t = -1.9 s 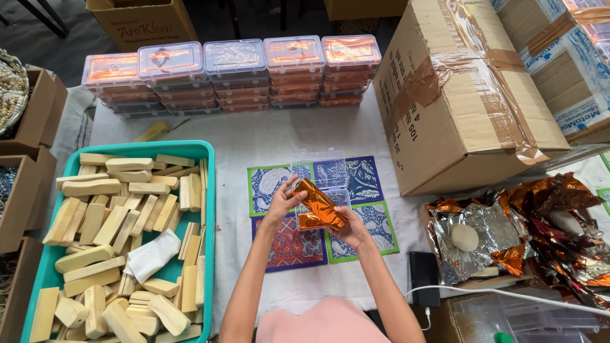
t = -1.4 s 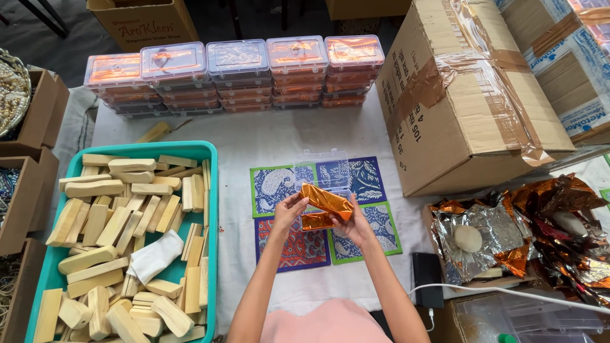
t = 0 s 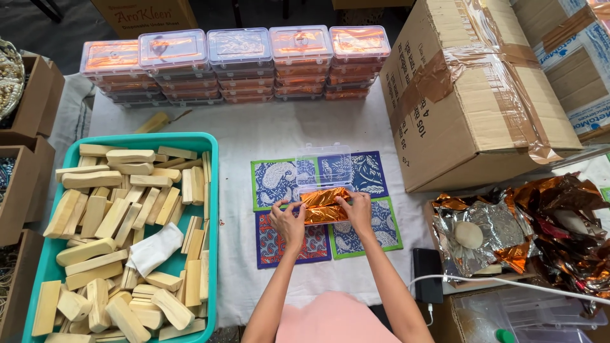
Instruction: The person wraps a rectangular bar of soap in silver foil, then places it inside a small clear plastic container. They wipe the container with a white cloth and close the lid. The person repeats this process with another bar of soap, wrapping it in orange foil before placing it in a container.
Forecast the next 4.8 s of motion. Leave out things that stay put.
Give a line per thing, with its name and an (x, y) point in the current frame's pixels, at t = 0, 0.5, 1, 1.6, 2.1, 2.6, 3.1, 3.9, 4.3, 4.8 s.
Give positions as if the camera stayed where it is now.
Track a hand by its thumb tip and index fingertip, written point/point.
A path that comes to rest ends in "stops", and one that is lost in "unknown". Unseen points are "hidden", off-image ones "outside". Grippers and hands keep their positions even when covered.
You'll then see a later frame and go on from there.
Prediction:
left hand: (304, 206)/(300, 206) (315, 207)/(311, 194) (279, 218)/(283, 212) (270, 226)/(279, 223) (287, 204)/(291, 200) (306, 212)/(297, 202) (305, 214)/(296, 203) (316, 228)/(305, 203) stops
right hand: (337, 197)/(346, 191) (336, 205)/(336, 190) (355, 180)/(362, 169) (370, 172)/(356, 173) (362, 190)/(359, 181) (357, 203)/(356, 189) (356, 204)/(354, 190) (341, 220)/(352, 194) (336, 226)/(352, 192) (336, 227)/(351, 192)

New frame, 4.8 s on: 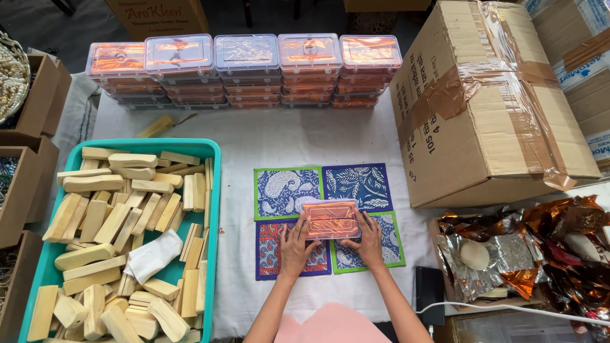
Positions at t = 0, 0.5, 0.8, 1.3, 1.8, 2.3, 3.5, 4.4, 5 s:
orange foil-wrapped bar: (331, 212) (331, 212) (331, 212) (330, 213) (332, 219) (336, 226) stops
white cloth: (156, 255) (156, 255) (156, 255) (156, 255) (156, 255) (155, 254) (331, 225) (317, 211) (337, 209)
left hand: (320, 244)/(307, 216) (316, 241)/(309, 218) (315, 242)/(309, 219) (315, 242)/(309, 221) (319, 244)/(305, 222) (173, 253)/(158, 242) (313, 231)/(301, 219) (312, 243)/(300, 220) (312, 242)/(299, 219)
right hand: (339, 244)/(357, 209) (339, 242)/(356, 209) (339, 243)/(356, 210) (343, 239)/(357, 212) (339, 243)/(364, 214) (338, 247)/(364, 219) (355, 221)/(360, 209) (306, 226)/(311, 203) (321, 218)/(328, 197)

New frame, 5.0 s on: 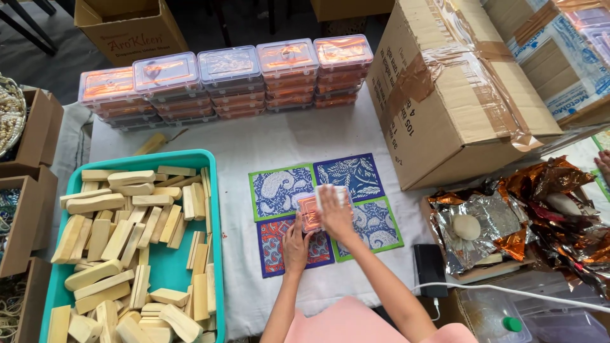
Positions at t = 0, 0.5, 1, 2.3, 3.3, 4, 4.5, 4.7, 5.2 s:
white cloth: (332, 198) (341, 215) (346, 215) (348, 202) (315, 206) (313, 213) (349, 196) (341, 212) (333, 193)
right hand: (317, 209)/(321, 188) (328, 230)/(332, 207) (331, 230)/(337, 205) (333, 216)/(342, 193) (300, 229)/(306, 197) (298, 244)/(306, 207) (327, 215)/(342, 186) (318, 239)/(332, 203) (314, 205)/(322, 182)

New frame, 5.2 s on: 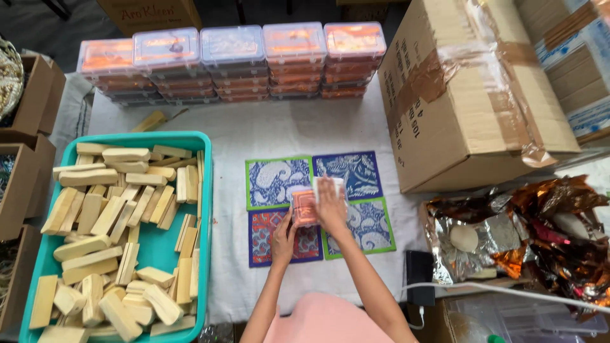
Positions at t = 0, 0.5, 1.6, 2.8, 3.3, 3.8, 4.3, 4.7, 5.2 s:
white cloth: (329, 191) (309, 212) (307, 210) (306, 208) (345, 208) (288, 200) (313, 207) (339, 211) (306, 201)
left hand: (296, 223)/(290, 207) (297, 225)/(290, 210) (292, 217)/(290, 208) (289, 218)/(288, 209) (303, 223)/(293, 208) (298, 231)/(291, 216) (299, 227)/(292, 212) (305, 226)/(302, 207) (293, 204)/(294, 191)
right hand: (308, 202)/(319, 179) (294, 232)/(303, 206) (298, 226)/(299, 205) (296, 226)/(299, 204) (348, 198)/(354, 183) (282, 204)/(286, 199) (303, 217)/(302, 196) (342, 202)/(341, 191) (306, 211)/(297, 193)

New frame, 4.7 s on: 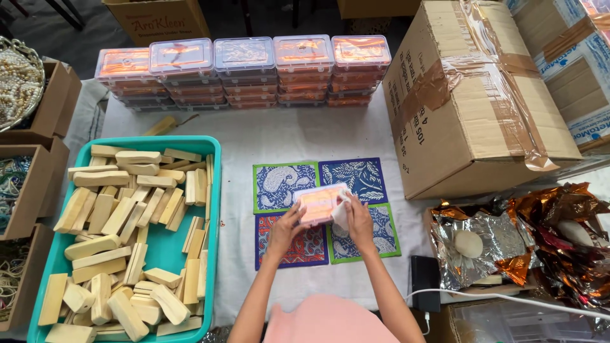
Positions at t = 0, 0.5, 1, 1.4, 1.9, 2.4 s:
white cloth: (342, 212) (310, 201) (325, 221) (349, 214) (387, 216) (391, 223)
left hand: (308, 227)/(305, 208) (297, 206)/(298, 192) (301, 230)/(303, 211) (303, 231)/(304, 213) (301, 221)/(282, 207) (301, 226)/(294, 211)
right hand: (345, 203)/(344, 193) (310, 211)/(301, 194) (332, 234)/(318, 220) (350, 212)/(350, 200) (370, 221)/(387, 209) (341, 220)/(350, 209)

